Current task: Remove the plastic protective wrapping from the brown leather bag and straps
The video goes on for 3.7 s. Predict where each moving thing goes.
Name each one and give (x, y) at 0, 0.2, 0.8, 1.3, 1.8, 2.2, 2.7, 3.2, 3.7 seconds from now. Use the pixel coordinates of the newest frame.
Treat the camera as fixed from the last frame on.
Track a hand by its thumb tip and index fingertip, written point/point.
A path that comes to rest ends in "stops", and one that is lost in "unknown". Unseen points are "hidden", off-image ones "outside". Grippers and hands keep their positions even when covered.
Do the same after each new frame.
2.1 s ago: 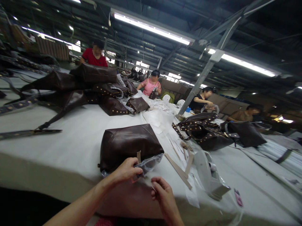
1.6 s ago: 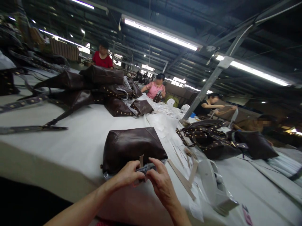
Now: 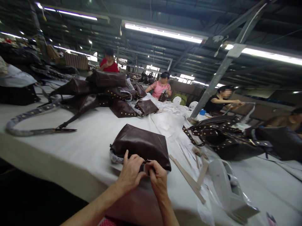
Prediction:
small clear plastic sleeve: (146, 175) (145, 172) (146, 168) (144, 169) (145, 167) (145, 167) (145, 167) (143, 167) (144, 164)
left hand: (143, 171)/(146, 165) (141, 167)/(144, 166) (141, 167)/(144, 165) (142, 162)/(143, 165) (143, 164)/(144, 164) (142, 163)/(143, 164) (143, 163)/(143, 165) (143, 163)/(143, 164) (144, 161)/(143, 164)
right hand: (150, 167)/(146, 170) (149, 166)/(146, 166) (148, 165)/(144, 164) (149, 166)/(145, 165) (149, 164)/(146, 166) (148, 164)/(146, 165) (148, 167)/(144, 169) (146, 175)/(140, 165) (147, 172)/(141, 167)

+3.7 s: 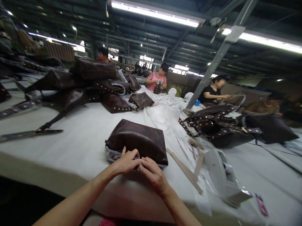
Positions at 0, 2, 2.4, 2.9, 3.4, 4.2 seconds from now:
small clear plastic sleeve: (140, 163) (153, 164) (153, 163) (152, 161) (152, 163) (152, 164)
left hand: (140, 160)/(140, 163) (150, 163)/(152, 164) (151, 164)/(153, 164) (150, 164)/(152, 163) (154, 161)/(152, 163) (156, 162)/(153, 163)
right hand: (144, 171)/(137, 166) (235, 199)/(239, 212) (159, 170)/(158, 176) (153, 165)/(153, 175) (153, 171)/(152, 176) (152, 168)/(153, 174)

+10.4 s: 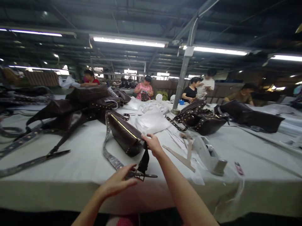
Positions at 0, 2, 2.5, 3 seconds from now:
brown leather bag with studded strap: (126, 135) (128, 133) (128, 134) (117, 142)
left hand: (135, 182)/(138, 167) (151, 173)/(154, 156) (148, 170)/(151, 172) (117, 168)/(119, 162)
right hand: (141, 134)/(144, 133) (161, 157)/(159, 156) (149, 146)/(150, 151) (155, 152)/(157, 157)

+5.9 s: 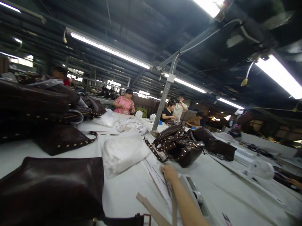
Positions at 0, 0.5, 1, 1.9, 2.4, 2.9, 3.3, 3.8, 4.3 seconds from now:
brown leather bag with studded strap: hidden hidden (46, 200) (36, 213) (38, 209) (43, 206) (43, 206) (43, 206) (50, 199)
right hand: (163, 168)/(164, 170) (174, 182)/(175, 184) outside outside outside outside outside outside outside

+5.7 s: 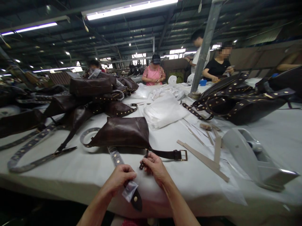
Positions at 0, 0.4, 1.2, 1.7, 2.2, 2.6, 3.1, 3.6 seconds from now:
small clear plastic sleeve: (130, 190) (131, 189) (135, 182) (137, 179) (137, 175) (142, 160) (138, 153) (139, 155)
left hand: (136, 175)/(132, 177) (137, 174)/(131, 176) (142, 165)/(139, 169) (143, 166)/(140, 166) (142, 164)/(139, 163) (141, 154)/(142, 157) (139, 154)/(138, 151) (142, 155)/(142, 154)
right hand: (142, 158)/(144, 159) (143, 158)/(145, 159) (141, 159)/(145, 160) (149, 153)/(150, 161) (151, 155)/(147, 149) (151, 157)/(148, 150) (145, 153)/(137, 149) (144, 153)/(143, 154)

